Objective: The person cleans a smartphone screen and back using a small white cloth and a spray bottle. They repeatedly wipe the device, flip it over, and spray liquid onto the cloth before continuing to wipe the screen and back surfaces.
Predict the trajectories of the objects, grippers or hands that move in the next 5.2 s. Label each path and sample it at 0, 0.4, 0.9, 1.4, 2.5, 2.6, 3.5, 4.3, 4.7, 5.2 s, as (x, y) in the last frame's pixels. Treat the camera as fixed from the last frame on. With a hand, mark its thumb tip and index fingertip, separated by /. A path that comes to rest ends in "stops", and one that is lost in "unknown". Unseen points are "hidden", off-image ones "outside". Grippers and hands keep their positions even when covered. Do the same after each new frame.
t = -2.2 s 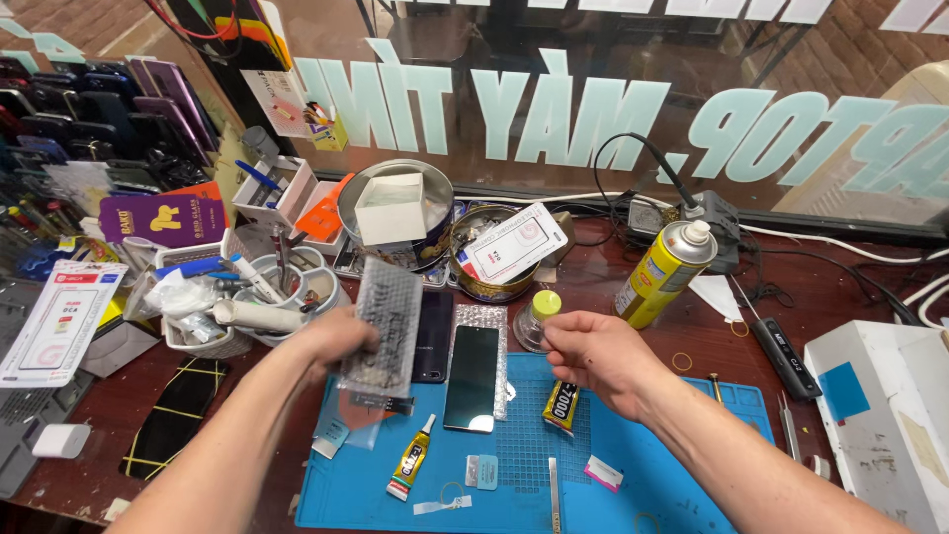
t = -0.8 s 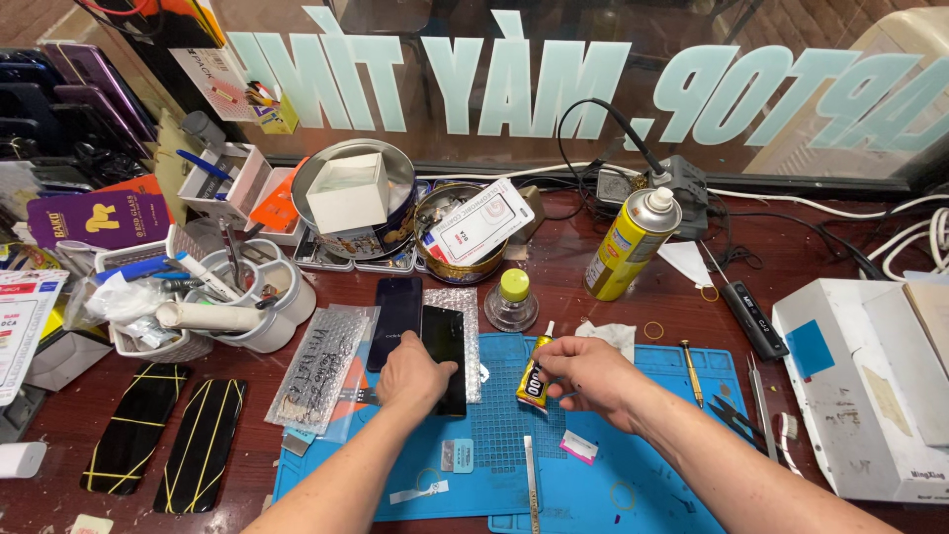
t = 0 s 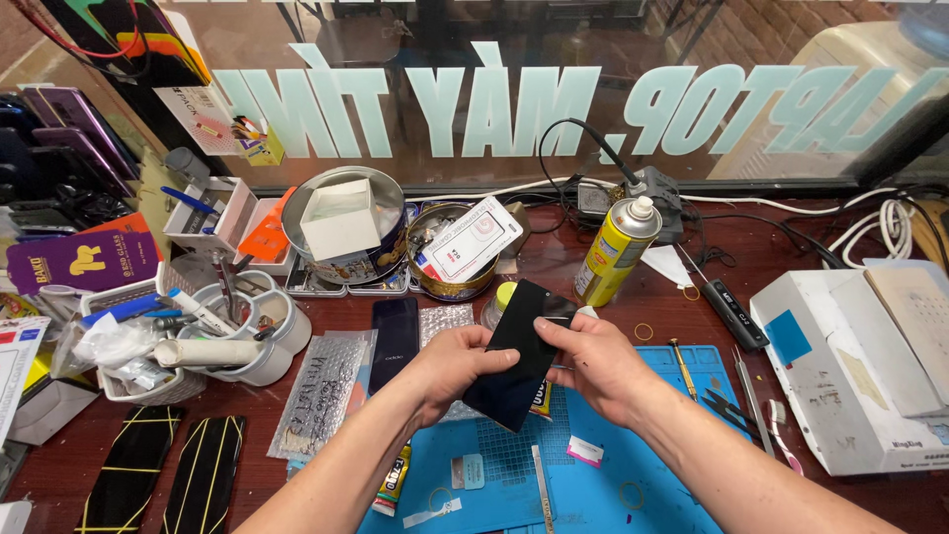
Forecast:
black smartphone screen: (519, 355) (524, 348) (559, 334) (786, 330) outside outside (940, 309) stops
left hand: (513, 356)/(513, 354) (508, 355)/(511, 356) (508, 294)/(517, 310) (725, 334)/(725, 337) (938, 337)/(923, 338) (941, 351)/(921, 347) outside (737, 244)/(728, 250) (743, 249)/(747, 249) (747, 345)/(724, 354)
right hand: (542, 322)/(532, 324) (557, 320)/(546, 321) (600, 307)/(588, 308) (834, 305)/(814, 301) outside outside outside/(935, 183) (855, 261)/(760, 273) (788, 249)/(742, 274) (790, 265)/(772, 272)

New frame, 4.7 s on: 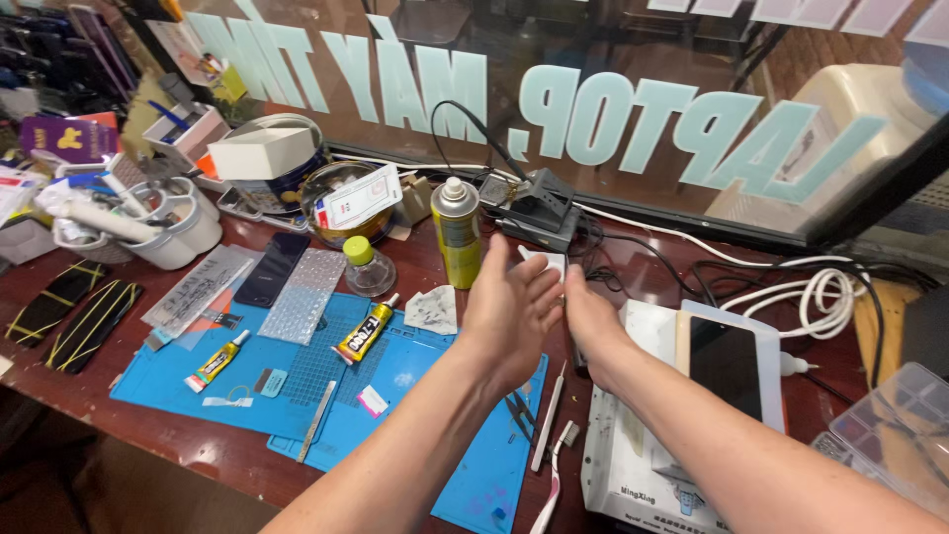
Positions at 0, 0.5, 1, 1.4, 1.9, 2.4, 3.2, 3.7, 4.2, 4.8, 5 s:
black smartphone screen: (725, 377) (725, 377) (725, 377) (725, 377) (725, 377) (725, 377) (725, 377) (725, 377) (725, 377) (722, 406) (724, 395)
small white cloth: (546, 261) (546, 261) (546, 261) (564, 276) (573, 286) (497, 257) hidden hidden (749, 279) (756, 397) (689, 420)
yellow spray can: (458, 234) (458, 234) (458, 234) (458, 234) (458, 234) (458, 234) (459, 210) (465, 222) (462, 237) stops
left hand: (493, 245)/(541, 259) (511, 349)/(500, 356) (517, 331)/(513, 332) (551, 285)/(553, 267) (561, 293)/(560, 290) (462, 260)/(450, 231) (465, 209)/(444, 182) (465, 241)/(431, 194) (627, 391)/(615, 394) (646, 421)/(634, 404) (660, 419)/(639, 399)
right hand: (569, 266)/(553, 288) (555, 279)/(543, 282) (566, 314)/(558, 305) (580, 323)/(570, 324) (587, 297)/(585, 271) (502, 258)/(503, 253) (444, 184)/(438, 176) (445, 183)/(444, 173) (754, 266)/(752, 262) (763, 395)/(764, 384) (702, 430)/(703, 422)

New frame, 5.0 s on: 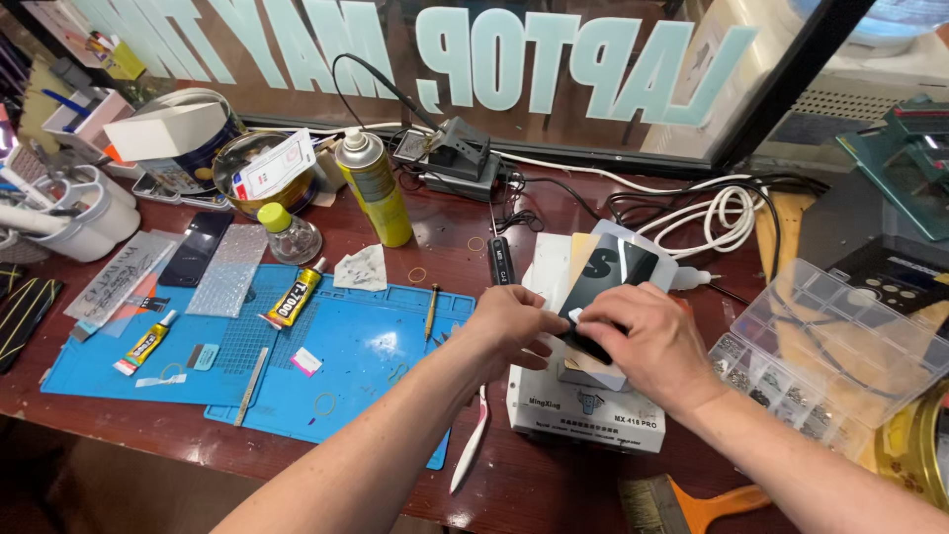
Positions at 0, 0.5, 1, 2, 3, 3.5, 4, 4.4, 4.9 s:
black smartphone screen: (605, 289) (595, 308) (601, 302) (608, 289) (611, 285) (606, 294) (609, 295) (616, 289) (624, 298)
small white cloth: (577, 317) (581, 271) (601, 256) (600, 326) (603, 299) (705, 224) (691, 303) (674, 327) (655, 298)
left hand: (562, 325)/(546, 312) (556, 315)/(557, 321) (536, 279)/(554, 319) (564, 299)/(560, 317) (569, 318)/(566, 324) (537, 273)/(520, 261) (566, 286)/(567, 274) (601, 327)/(603, 303) (619, 290)/(616, 274)
right hand: (593, 326)/(595, 319) (588, 281)/(584, 276) (596, 273)/(597, 272) (607, 346)/(604, 345) (605, 320)/(605, 319) (702, 209)/(700, 206) (654, 313)/(651, 302) (639, 329)/(640, 321) (774, 274)/(766, 263)

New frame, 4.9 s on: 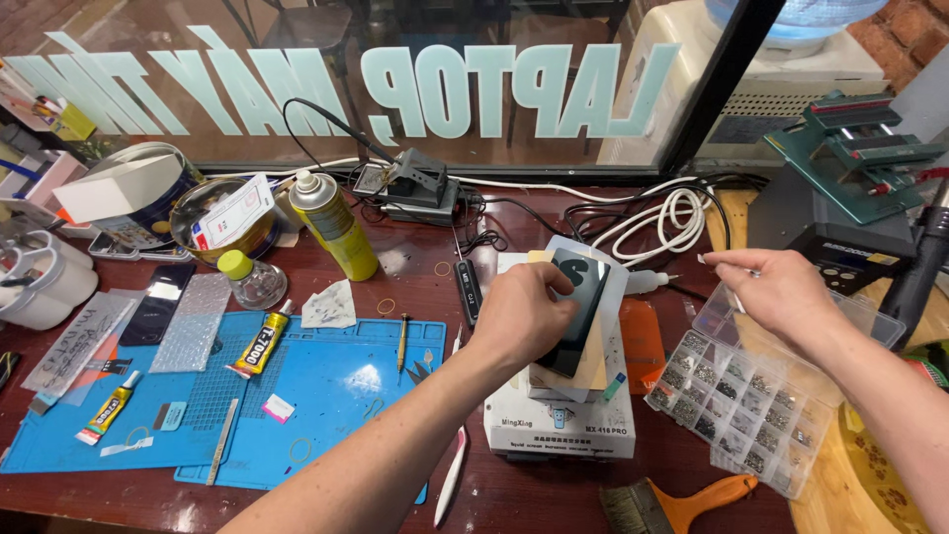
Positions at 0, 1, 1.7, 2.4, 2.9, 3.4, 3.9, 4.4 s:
black smartphone screen: (577, 311) (548, 329) (548, 329) (548, 329) (548, 329) (548, 329) (564, 315) (564, 302)
small white cloth: (594, 312) (550, 259) (302, 178) (285, 173) (284, 162) (577, 270) (578, 308) (531, 335)
beige pad with translucent sheet: (584, 320) (584, 320) (584, 320) (584, 320) (584, 320) (584, 320) (566, 324) (562, 313)
left hand: (569, 304)/(567, 288) (542, 254)/(546, 259) (322, 248)/(327, 235) (327, 243)/(334, 244) (378, 264)/(385, 260) (514, 327)/(496, 310) (509, 327)/(515, 337) (493, 308)/(517, 333)
right hand: (720, 273)/(713, 263) (547, 247)/(544, 241) (297, 169)/(299, 161) (289, 170)/(282, 164) (284, 155)/(280, 147) (579, 268)/(576, 256) (569, 312)/(570, 307) (529, 324)/(528, 322)

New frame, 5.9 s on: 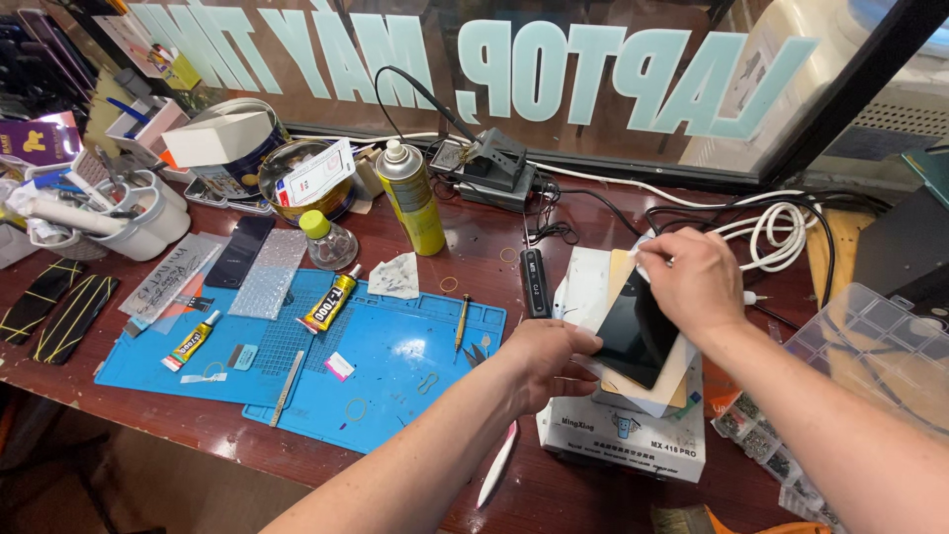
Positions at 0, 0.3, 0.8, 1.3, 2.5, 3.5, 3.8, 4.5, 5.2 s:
small white cloth: (644, 252) (662, 283) (672, 303) (669, 299) (633, 318) (647, 259) (612, 332) (623, 327) (643, 253)
left hand: (598, 340)/(596, 342) (594, 342)/(594, 347) (595, 343)/(595, 347) (598, 345)/(598, 349) (572, 309)/(591, 344) (572, 304)/(589, 339) (572, 304)/(589, 340) (574, 305)/(593, 344) (590, 337)/(594, 346)
right hand: (639, 256)/(643, 254) (661, 290)/(665, 290) (672, 311)/(673, 308) (669, 307)/(673, 306) (635, 329)/(634, 323) (650, 262)/(651, 258) (610, 330)/(614, 326) (618, 322)/(620, 320) (645, 258)/(649, 260)

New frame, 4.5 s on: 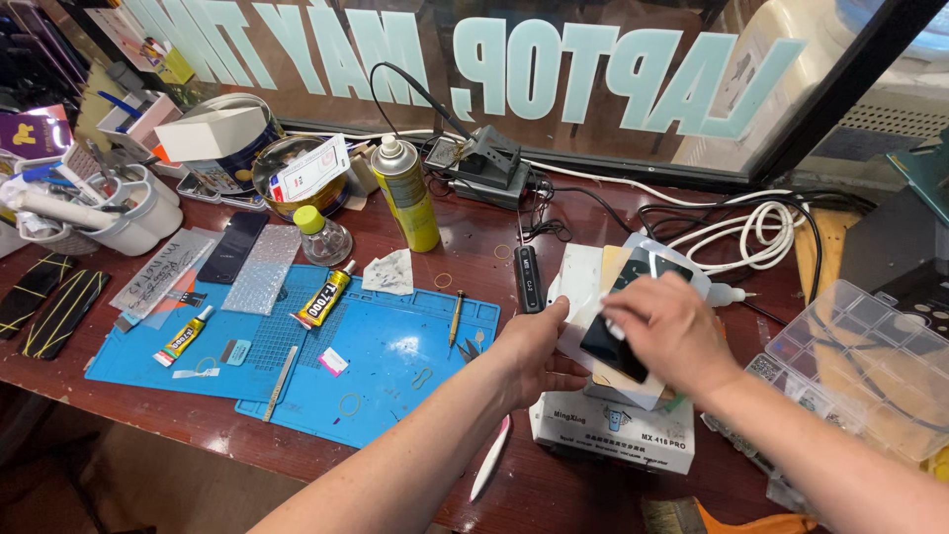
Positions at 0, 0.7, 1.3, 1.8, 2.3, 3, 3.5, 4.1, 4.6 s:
yellow and black T-7000 glue tube: (323, 298) (323, 298) (323, 298) (323, 298) (301, 293) (219, 269) (143, 248) stops
small white cloth: (611, 320) (630, 248) (546, 281) (407, 296) (302, 295) (242, 315) stops
white and red OCA film packet: hidden hidden outside outside outside outside outside outside (8, 164)
left hand: (563, 299)/(582, 337) (579, 330)/(583, 340) (526, 305)/(531, 319) (391, 311)/(391, 318) (246, 294)/(247, 306) (80, 221)/(89, 216) outside outside outside
right hand: (606, 315)/(608, 313) (632, 253)/(636, 255) (564, 280)/(564, 269) (421, 295)/(423, 289) (299, 273)/(312, 281) (55, 218)/(59, 218) outside outside outside

